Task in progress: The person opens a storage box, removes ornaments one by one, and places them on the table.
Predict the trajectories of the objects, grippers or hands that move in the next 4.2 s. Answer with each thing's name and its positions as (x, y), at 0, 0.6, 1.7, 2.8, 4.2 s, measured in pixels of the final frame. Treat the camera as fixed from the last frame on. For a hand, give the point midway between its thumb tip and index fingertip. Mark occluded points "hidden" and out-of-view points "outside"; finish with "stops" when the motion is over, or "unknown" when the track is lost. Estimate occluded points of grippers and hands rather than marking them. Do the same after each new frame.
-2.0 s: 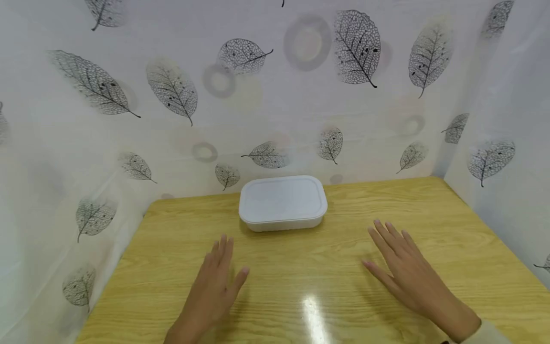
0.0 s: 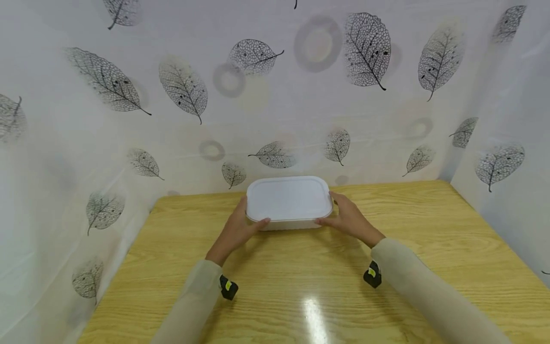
white plastic lid: (290, 199) (289, 199) (289, 198) (291, 206) (297, 251)
left hand: (259, 206) (257, 208) (258, 207) (255, 219) (252, 270)
right hand: (321, 206) (321, 206) (322, 205) (331, 214) (347, 263)

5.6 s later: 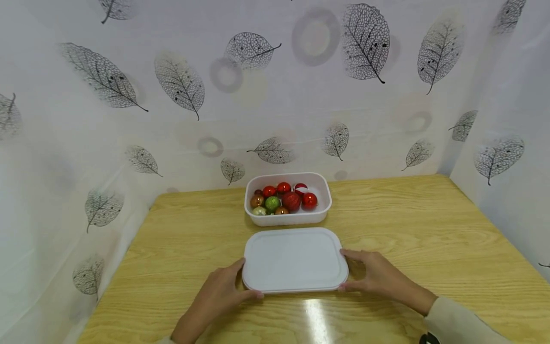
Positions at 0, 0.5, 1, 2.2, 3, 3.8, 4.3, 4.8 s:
left hand: (255, 277) (255, 281) (255, 282) (243, 213) (249, 208) stops
right hand: (339, 270) (338, 272) (338, 273) (319, 204) (310, 197) (308, 203) stops

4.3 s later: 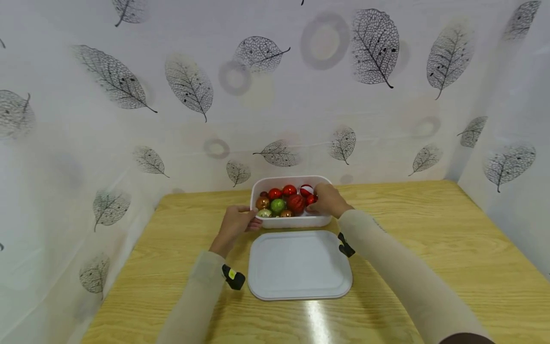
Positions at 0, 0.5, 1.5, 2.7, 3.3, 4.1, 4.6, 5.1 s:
shiny red ball ornament: (311, 202) (311, 201) (327, 184) (354, 194) (352, 200) stops
right hand: (312, 205) (311, 205) (328, 186) (355, 195) (353, 200) (349, 200) (351, 190) (335, 183)

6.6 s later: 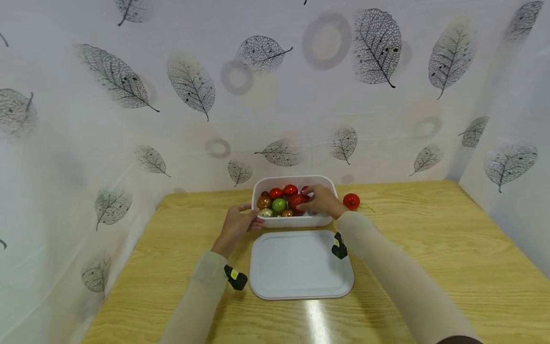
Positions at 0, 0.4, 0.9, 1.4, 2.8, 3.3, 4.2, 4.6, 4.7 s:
large ribbed red ornament: (297, 203) (298, 203) (298, 202) (300, 197) (350, 178) (371, 188) (375, 205) stops
right hand: (300, 202) (297, 202) (297, 202) (298, 198) (351, 176) (373, 185) (376, 202) stops

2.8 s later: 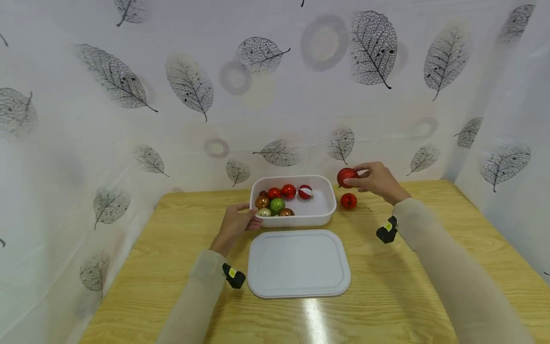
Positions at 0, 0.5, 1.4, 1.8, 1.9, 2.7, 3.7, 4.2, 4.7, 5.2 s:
large ribbed red ornament: (347, 178) (367, 187) (372, 205) stops
right hand: (348, 175) (370, 184) (373, 202) (374, 201) (374, 201) (370, 191) (327, 182) (309, 190) (305, 193) (304, 193)

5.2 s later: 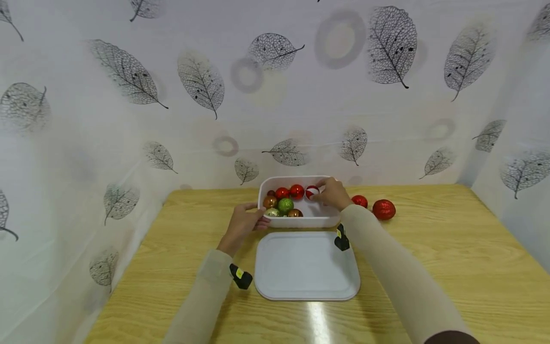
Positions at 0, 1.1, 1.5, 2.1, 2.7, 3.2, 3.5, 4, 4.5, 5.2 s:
red and white ornament: (313, 192) (313, 191) (314, 187) (327, 179) (360, 174) (390, 183) (403, 193) (407, 207) (407, 212) (409, 216)
right hand: (313, 193) (311, 193) (313, 187) (326, 180) (358, 173) (388, 183) (401, 192) (407, 206) (407, 210) (412, 199)

